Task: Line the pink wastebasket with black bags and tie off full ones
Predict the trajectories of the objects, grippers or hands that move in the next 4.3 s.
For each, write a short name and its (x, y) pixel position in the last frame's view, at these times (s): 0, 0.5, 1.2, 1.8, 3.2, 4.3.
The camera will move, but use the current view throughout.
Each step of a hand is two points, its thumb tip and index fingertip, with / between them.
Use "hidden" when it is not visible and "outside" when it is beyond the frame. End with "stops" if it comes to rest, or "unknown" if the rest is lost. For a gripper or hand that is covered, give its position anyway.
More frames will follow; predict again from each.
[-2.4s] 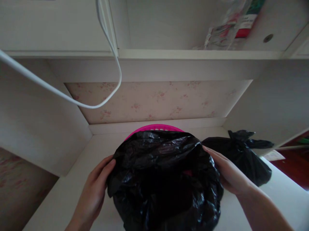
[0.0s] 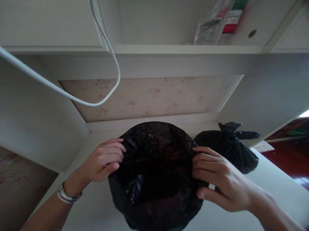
empty black trash bag: (156, 175) (158, 167) (150, 164) (146, 168) (152, 158) (144, 162)
left hand: (122, 162)/(126, 167) outside/(151, 194) (144, 214)/(149, 199) (112, 181)/(114, 189) (172, 229)/(171, 217) (109, 168)/(116, 168)
right hand: (194, 192)/(192, 181) (159, 228)/(161, 198) (177, 191)/(174, 178) (189, 216)/(177, 179) (157, 209)/(151, 193) (175, 200)/(168, 173)

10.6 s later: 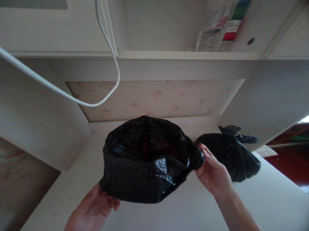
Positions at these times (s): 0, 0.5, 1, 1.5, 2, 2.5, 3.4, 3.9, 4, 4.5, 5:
empty black trash bag: (150, 160) (149, 168) (149, 166) (151, 167) (148, 157) (146, 157) (145, 156) (143, 156) (144, 154) (142, 152) (134, 156)
right hand: (200, 152)/(200, 145) (203, 171)/(204, 170) (195, 149)/(192, 148) (177, 140)/(175, 136) (178, 127)/(174, 117) (173, 126)/(170, 118) (171, 131)/(155, 121) (169, 129)/(154, 116) (168, 127)/(158, 113) (152, 118)/(146, 105) (172, 128)/(171, 115)

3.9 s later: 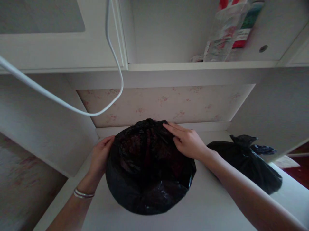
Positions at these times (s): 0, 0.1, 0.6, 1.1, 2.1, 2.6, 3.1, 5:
empty black trash bag: (150, 167) (152, 164) (149, 161) (142, 167) (140, 177) (146, 176) (140, 193) hidden
left hand: (118, 138)/(118, 137) (115, 137)/(114, 136) (123, 134)/(125, 134) (96, 147)/(101, 144) (71, 187)/(77, 185) (103, 218)/(106, 227) outside unknown
right hand: (177, 138)/(161, 124) (176, 136)/(165, 121) (159, 126)/(153, 113) (181, 138)/(179, 123) (203, 156)/(203, 144) (200, 186)/(194, 191) (197, 164)/(200, 174) (193, 143)/(187, 135)

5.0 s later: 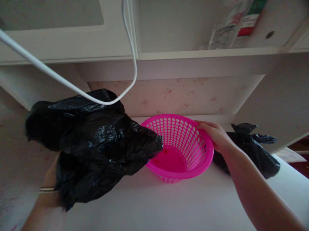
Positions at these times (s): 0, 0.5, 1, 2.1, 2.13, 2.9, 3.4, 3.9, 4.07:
empty black trash bag: hidden hidden (119, 170) (120, 172) (120, 172) (115, 162) (114, 160) (114, 157) (114, 157)
pink plastic wastebasket: (177, 148) (186, 146) stops
full knotted black trash bag: (251, 153) (251, 153) (251, 153) (251, 153) (251, 153) (251, 153) (251, 153) (251, 153) (243, 154)
right hand: (195, 128)/(189, 122) (213, 125)/(210, 126) (154, 201)/(149, 190) (144, 200)/(137, 195) (143, 201)/(137, 195) (134, 218)/(131, 188) (159, 221)/(152, 213) (244, 139)/(265, 135) (233, 141)/(239, 138)

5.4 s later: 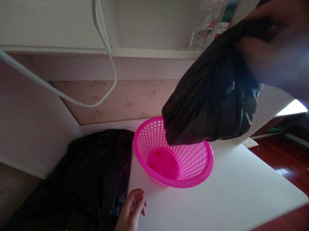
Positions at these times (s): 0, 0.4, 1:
full knotted black trash bag: hidden (175, 133) (166, 156)
left hand: (142, 196)/(143, 195) (143, 196)/(145, 197) (135, 185)/(143, 182)

